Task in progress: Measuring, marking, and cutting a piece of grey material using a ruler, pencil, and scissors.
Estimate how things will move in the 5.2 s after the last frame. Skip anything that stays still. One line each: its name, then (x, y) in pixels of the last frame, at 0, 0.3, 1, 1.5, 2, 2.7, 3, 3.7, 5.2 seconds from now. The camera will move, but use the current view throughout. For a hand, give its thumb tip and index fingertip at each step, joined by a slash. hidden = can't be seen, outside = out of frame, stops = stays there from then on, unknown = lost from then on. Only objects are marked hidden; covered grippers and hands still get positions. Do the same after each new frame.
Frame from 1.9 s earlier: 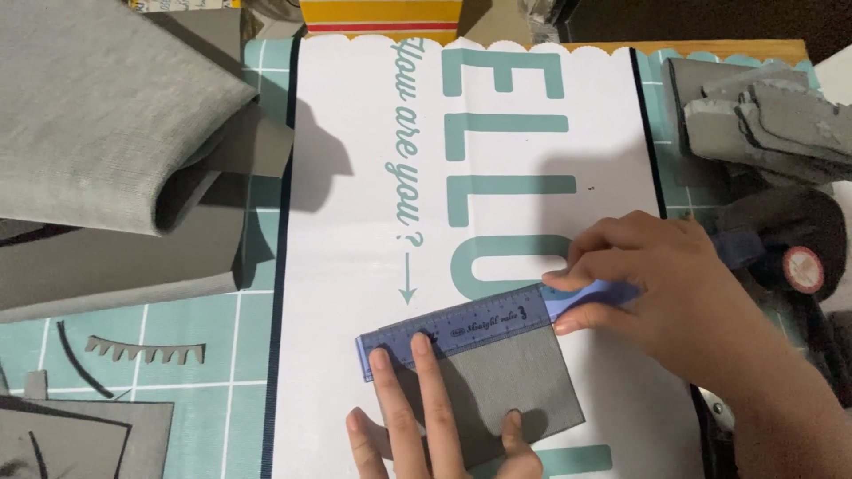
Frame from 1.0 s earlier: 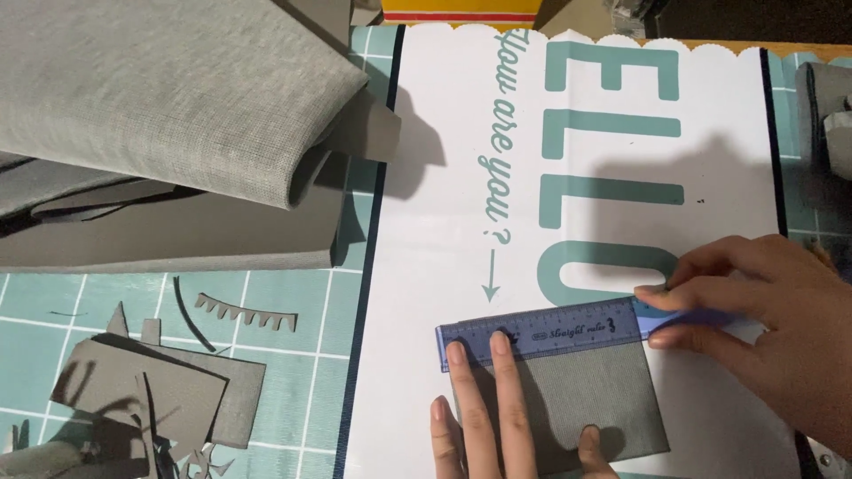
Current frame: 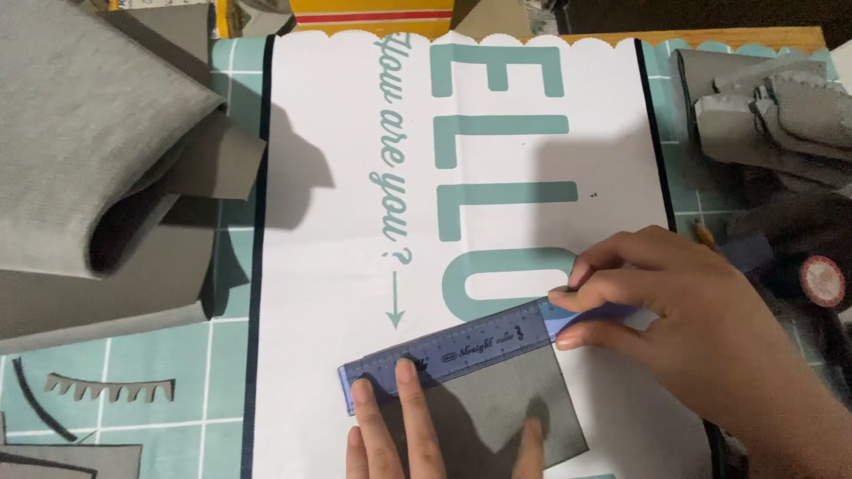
translucent blue ruler: (550, 321) (551, 320) (551, 323) (575, 331) (627, 376) (598, 365) (579, 355) (578, 377) (573, 403)
rectangular piece of grey material: (470, 402) (470, 402) (470, 402) (470, 402) (470, 402) (428, 405) (430, 411) (425, 426) (426, 424)
left hand: (515, 420)/(470, 373) (455, 418)/(465, 362) (448, 420)/(460, 362) (368, 365)/(381, 310) (227, 348)/(273, 323) (502, 476)/(466, 397) (494, 463)/(476, 387) (483, 474)/(481, 403) (510, 439)/(464, 342)
right hand: (566, 335)/(558, 306) (569, 340)/(560, 314) (570, 338)/(560, 315) (566, 349)/(569, 302) (662, 351)/(698, 317) (625, 420)/(627, 344) (598, 408)/(602, 342) (595, 441)/(607, 370) (581, 422)/(587, 360)

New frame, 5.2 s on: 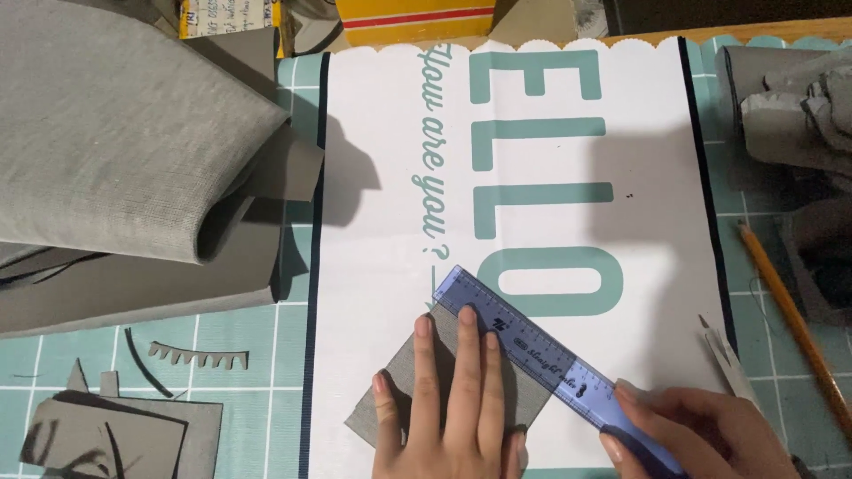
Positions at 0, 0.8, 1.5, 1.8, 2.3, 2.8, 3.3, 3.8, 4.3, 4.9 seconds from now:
translucent blue ruler: (592, 395) (599, 403) (598, 402) (598, 403) (634, 399) (673, 418) (635, 417) (648, 450) (613, 415) (588, 404)
rectangular piece of grey material: (451, 399) (451, 399) (451, 399) (451, 399) (468, 397) (466, 382) (460, 381) (448, 418) (427, 394) (430, 393)
left hand: (528, 422)/(488, 332) (529, 426)/(490, 332) (526, 425)/(488, 335) (523, 424)/(487, 334) (498, 403)/(403, 297) (483, 394)/(425, 293) (482, 392)/(425, 298) (440, 386)/(418, 382) (444, 425)/(438, 362) (494, 432)/(473, 357)
right hand: (602, 415)/(610, 356) (611, 452)/(621, 392) (612, 465)/(617, 391) (610, 457)/(620, 394) (650, 425)/(682, 389) (697, 455)/(698, 386) (656, 469)/(658, 399) outside/(679, 441) (641, 472)/(638, 402) (616, 459)/(610, 390)

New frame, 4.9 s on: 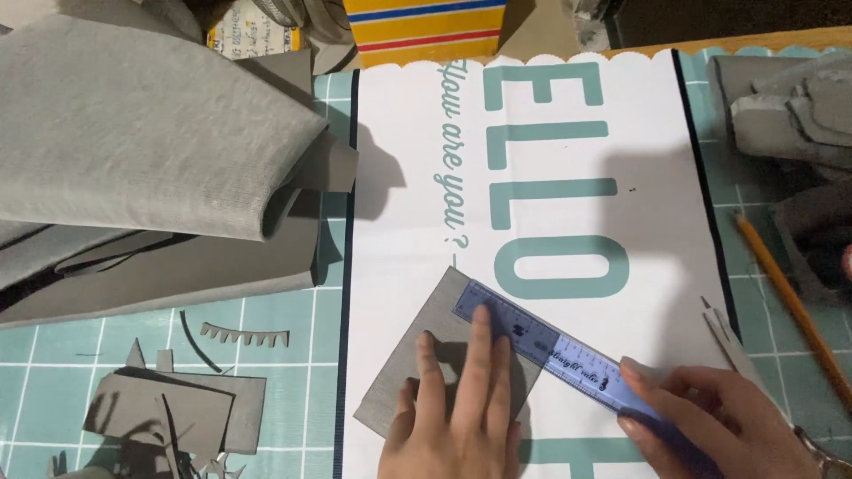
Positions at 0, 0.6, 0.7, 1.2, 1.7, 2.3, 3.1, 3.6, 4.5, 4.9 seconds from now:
translucent blue ruler: (606, 385) (600, 377) (600, 378) (601, 383) (607, 387) (607, 387) (625, 384) (780, 323) (785, 345) (784, 349)
rectangular piece of grey material: (455, 377) (455, 377) (455, 377) (455, 377) (455, 377) (455, 377) (455, 377) (472, 366) (607, 309) (607, 309)
large folded grey sheet: (133, 157) (133, 157) (133, 157) (133, 157) (133, 157) (133, 157) (133, 157) (133, 157) (137, 151) (187, 170)
left hand: (517, 411)/(497, 338) (522, 396)/(494, 322) (518, 399)/(493, 322) (528, 396)/(499, 324) (537, 403)/(507, 330) (530, 401)/(506, 328) (509, 383)/(503, 323) (460, 354)/(430, 281) (143, 242)/(139, 127) (162, 229)/(204, 178)
right hand: (635, 441)/(627, 374) (632, 449)/(618, 369) (630, 436)/(621, 369) (631, 436)/(620, 368) (639, 449)/(622, 378) (627, 443)/(624, 373) (639, 429)/(637, 367) (791, 404)/(811, 356) (802, 409)/(814, 375) (798, 413)/(805, 382)

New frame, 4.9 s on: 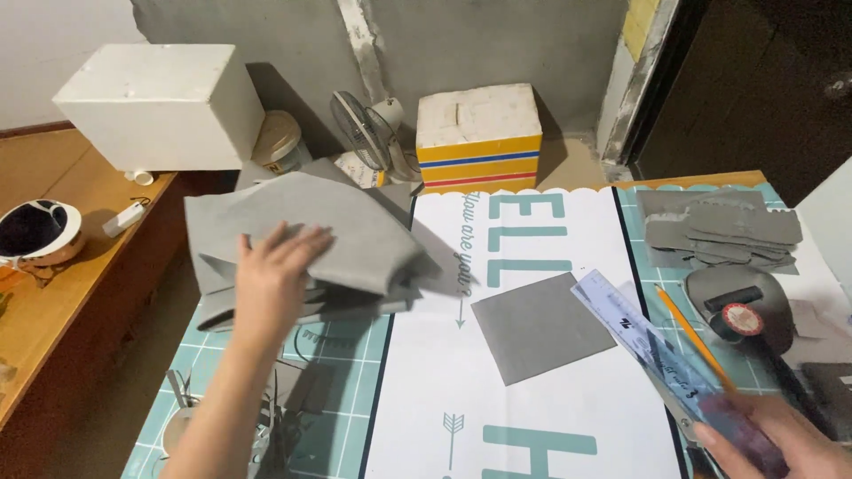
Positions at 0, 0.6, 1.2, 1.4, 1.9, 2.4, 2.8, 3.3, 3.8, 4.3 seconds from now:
translucent blue ruler: (671, 369) (634, 371) (614, 367) (615, 350) (592, 341) (605, 312) (629, 360) stops
large folded grey sheet: (309, 246) (358, 261) (355, 268) (355, 278) (375, 315) (376, 310) (376, 310) (384, 323) (383, 322) (405, 248)
left hand: (307, 260)/(332, 236) (253, 264)/(262, 231) (339, 291)/(370, 282) (335, 305)/(357, 292) (358, 357)/(392, 339) (272, 353)/(259, 331) (317, 324)/(314, 319) (274, 349)/(252, 324) (292, 338)/(263, 342) (293, 297)/(280, 298)
right hand: (702, 430)/(706, 406) (665, 424)/(679, 388) (642, 422)/(649, 363) (639, 402)/(651, 351) (616, 383)/(621, 344) (642, 350)/(642, 318) (649, 359)/(660, 310) (430, 323)/(477, 287) (455, 282)/(469, 291) (488, 193)/(479, 209)

